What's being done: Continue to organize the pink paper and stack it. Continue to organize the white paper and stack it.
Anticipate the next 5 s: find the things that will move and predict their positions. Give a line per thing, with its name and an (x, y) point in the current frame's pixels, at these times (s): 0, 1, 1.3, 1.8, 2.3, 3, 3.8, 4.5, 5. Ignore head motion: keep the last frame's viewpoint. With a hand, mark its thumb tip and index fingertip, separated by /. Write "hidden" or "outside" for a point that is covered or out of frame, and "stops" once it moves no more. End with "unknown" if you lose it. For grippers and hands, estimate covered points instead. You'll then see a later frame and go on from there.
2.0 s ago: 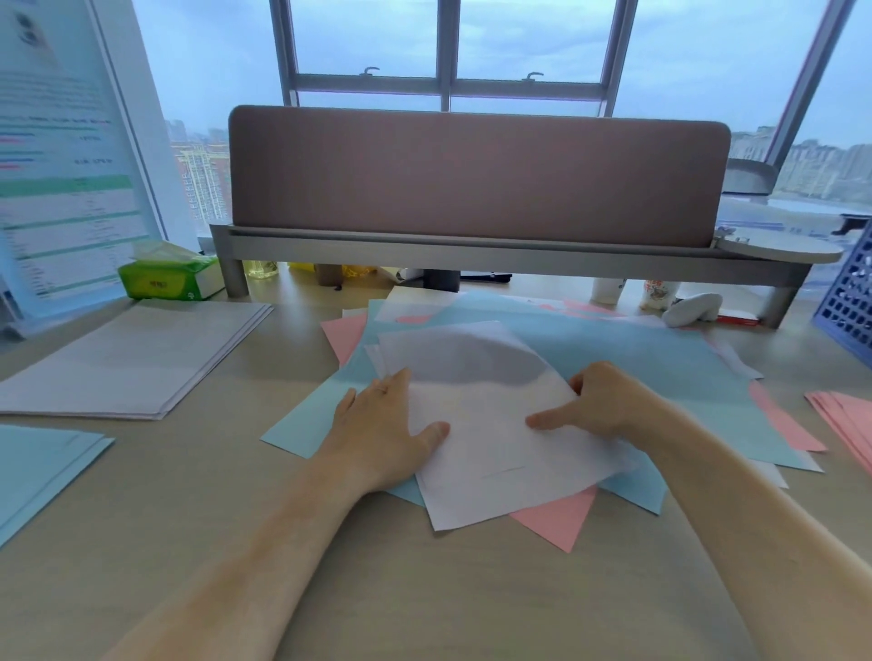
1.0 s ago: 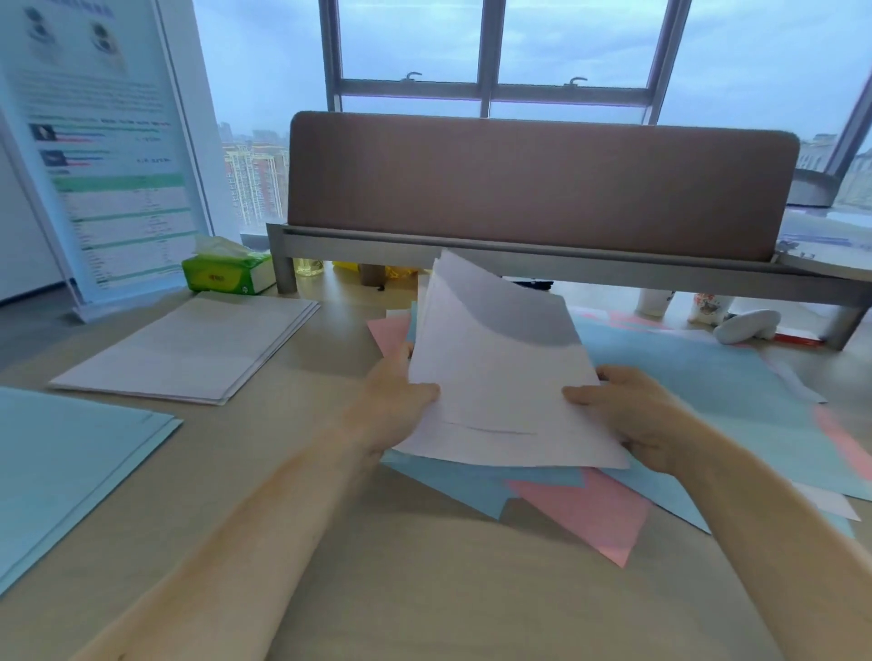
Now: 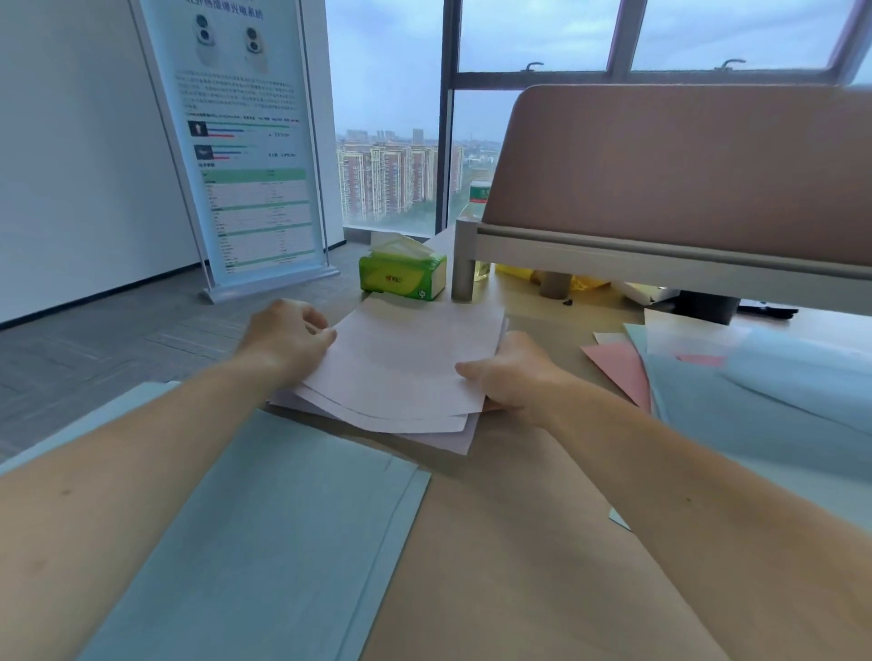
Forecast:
bunch of white paper sheets: (403, 363) (375, 348) stops
bunch of blue paper sheets: (797, 375) (797, 375) outside outside outside outside (792, 417) outside outside
left hand: (334, 331)/(327, 332) outside/(858, 426) outside outside (744, 451)/(717, 474) (766, 473)/(723, 450) (714, 424)/(699, 425) (740, 483)/(704, 475) outside/(805, 407)
right hand: (452, 368)/(463, 368) outside outside outside outside outside outside outside outside

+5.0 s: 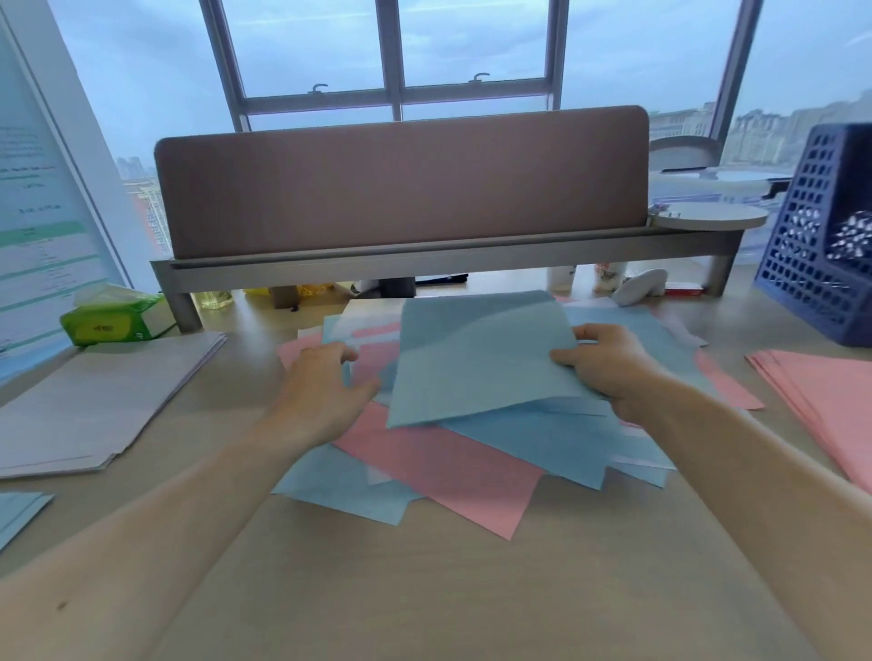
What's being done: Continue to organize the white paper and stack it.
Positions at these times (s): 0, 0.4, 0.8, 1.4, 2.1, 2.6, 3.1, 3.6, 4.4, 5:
bunch of blue paper sheets: (488, 357) (607, 378) (625, 373) (605, 372) (592, 353) (505, 390) (518, 386) (506, 370) (522, 380) (507, 365)
left hand: (379, 379)/(355, 350) (526, 380)/(503, 362) (567, 375)/(540, 363) (549, 324)/(516, 335) (550, 333)/(533, 330) (476, 412)/(476, 410) (468, 402)/(461, 431) (431, 374)/(421, 409) (437, 437)/(427, 429) (439, 345)/(457, 369)
right hand: (552, 360)/(550, 347) (666, 369)/(682, 370) (671, 360)/(701, 371) (675, 373)/(692, 372) (686, 340)/(685, 339) (549, 370)/(576, 357) (538, 366)/(582, 352) (563, 350)/(563, 347) (619, 384)/(620, 381) (594, 384)/(585, 383)

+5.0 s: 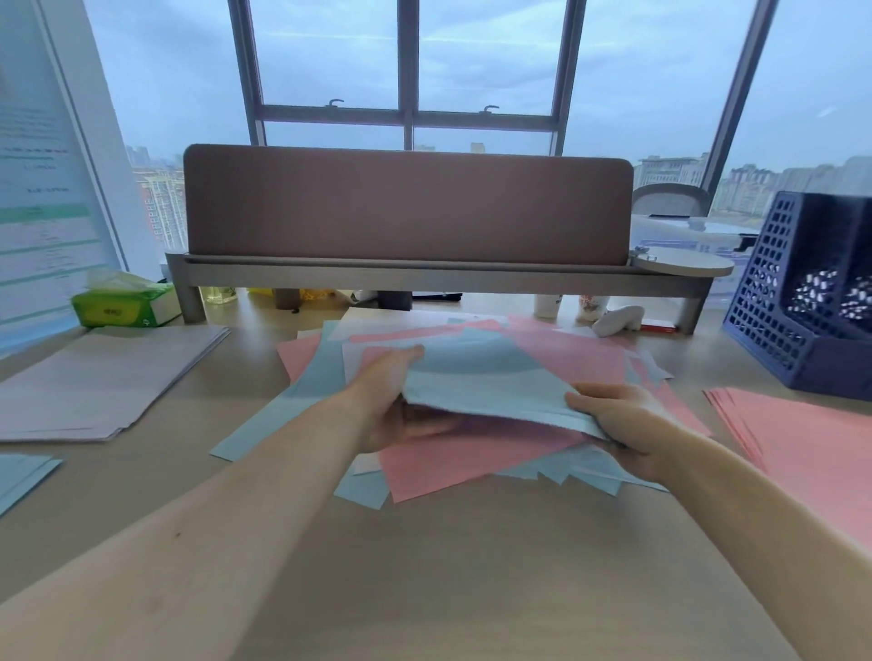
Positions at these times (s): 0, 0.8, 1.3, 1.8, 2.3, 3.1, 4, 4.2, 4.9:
bunch of blue paper sheets: (490, 377) (312, 401) outside outside outside outside (32, 463) stops
bunch of pink paper sheets: (470, 452) (470, 452) (470, 452) (470, 452) (470, 452) (470, 452) (470, 452) (461, 391) (469, 395)
left hand: (431, 354)/(445, 377) (258, 395)/(279, 388) outside outside outside outside (430, 435)/(407, 396) (432, 437)/(410, 401) (404, 368)/(394, 369)
right hand: (565, 401)/(558, 399) (395, 405)/(384, 389) outside outside/(16, 439) outside outside (434, 430)/(460, 395) (437, 429)/(459, 395) (457, 407)/(477, 386)

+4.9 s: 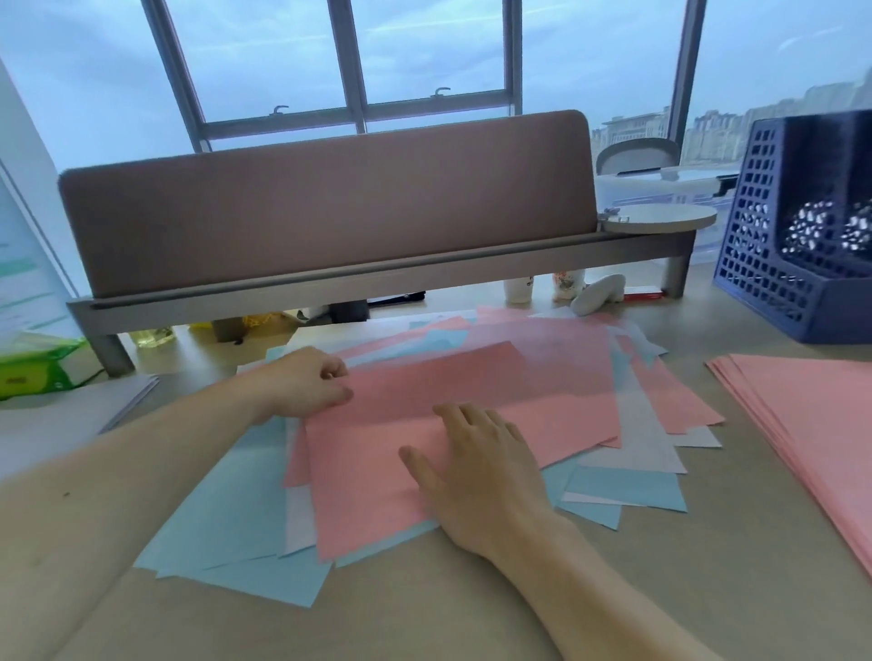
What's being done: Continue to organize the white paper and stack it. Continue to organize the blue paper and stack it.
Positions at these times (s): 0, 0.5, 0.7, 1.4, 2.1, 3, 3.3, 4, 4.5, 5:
bunch of pink paper sheets: (422, 423) (433, 417) (429, 411) (418, 432) (375, 459) (368, 413) (363, 429) (371, 387) (441, 420) (844, 427)
left hand: (349, 396)/(337, 400) (396, 388)/(370, 366) (403, 390)/(369, 360) (368, 399)/(364, 381) (274, 433)/(291, 421) (256, 428)/(273, 423) (290, 437)/(298, 422) (280, 409)/(281, 366) (353, 432)/(355, 390) (763, 444)/(714, 352)
right hand: (406, 444)/(432, 408) (404, 451)/(440, 402) (401, 450)/(439, 395) (412, 439)/(444, 393) (490, 365)/(520, 349) (488, 423)/(480, 419) (442, 470)/(425, 486) (428, 396)/(451, 432) (519, 427)/(506, 405) outside

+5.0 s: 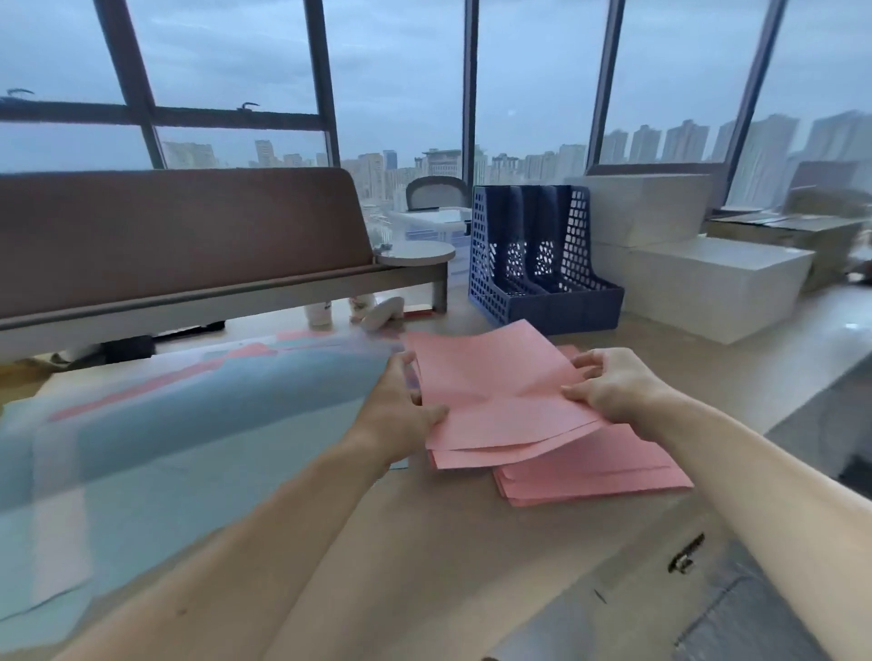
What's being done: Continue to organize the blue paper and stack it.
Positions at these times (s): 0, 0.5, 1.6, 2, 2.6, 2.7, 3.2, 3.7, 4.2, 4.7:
bunch of pink paper sheets: (497, 393) (560, 416) (471, 380) stops
thin bunch of blue paper sheets: (218, 443) (218, 443) (218, 443) (173, 445) (166, 434) (147, 466) (163, 469) (187, 464) (190, 465) (195, 457)
left hand: (439, 411)/(418, 355) (516, 429)/(495, 393) (149, 475)/(118, 441) (166, 446)/(140, 460) (123, 456)/(111, 475) (93, 517)/(65, 541) (110, 447)/(82, 464) (137, 448)/(125, 458) (115, 432)/(80, 474) (143, 439)/(129, 453)
right hand: (565, 396)/(569, 371) (628, 411)/(643, 397) (283, 434)/(302, 405) (209, 470)/(240, 409) (206, 460)/(238, 412) (219, 451)/(244, 405) (258, 426)/(294, 400) (265, 445)/(295, 401) stops

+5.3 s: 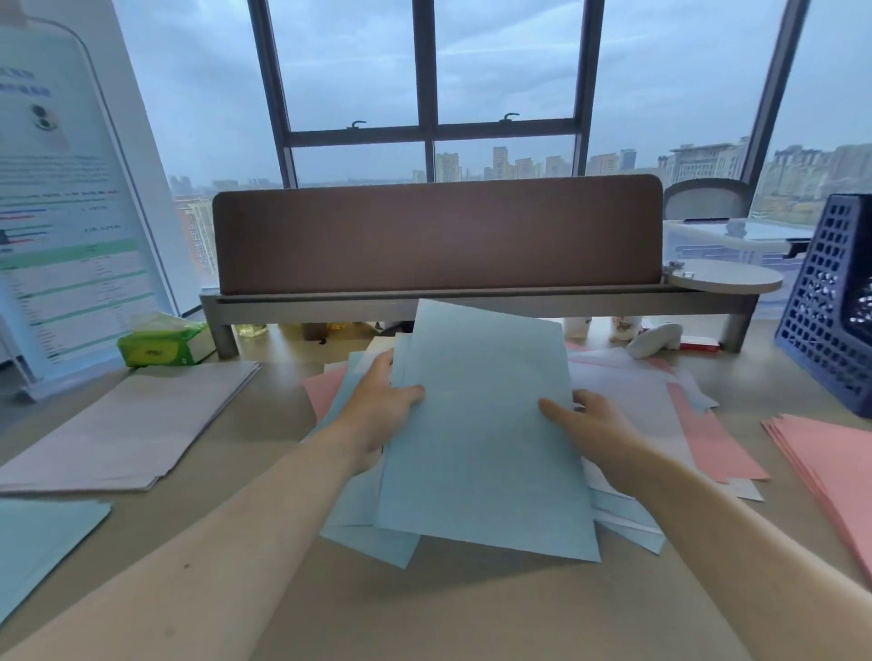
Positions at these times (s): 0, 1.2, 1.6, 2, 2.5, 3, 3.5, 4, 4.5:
thin bunch of blue paper sheets: (484, 429) outside outside outside (27, 553) stops
loose white paper sheets: (634, 398) (634, 398) (634, 398) (634, 398) (634, 398) (634, 398) (513, 430) (484, 430) (450, 443)
left hand: (429, 389)/(423, 358) outside outside outside (173, 490)/(160, 447) (419, 467)/(395, 423) (430, 474)/(408, 434) (424, 474)/(404, 437) (374, 442)/(377, 419)
right hand: (540, 404)/(546, 408) (41, 512)/(75, 482) (10, 523)/(74, 476) outside/(75, 489) (265, 455)/(307, 414) (507, 448)/(545, 436) (484, 475)/(532, 444) (480, 459)/(464, 436) (451, 447)/(460, 413)

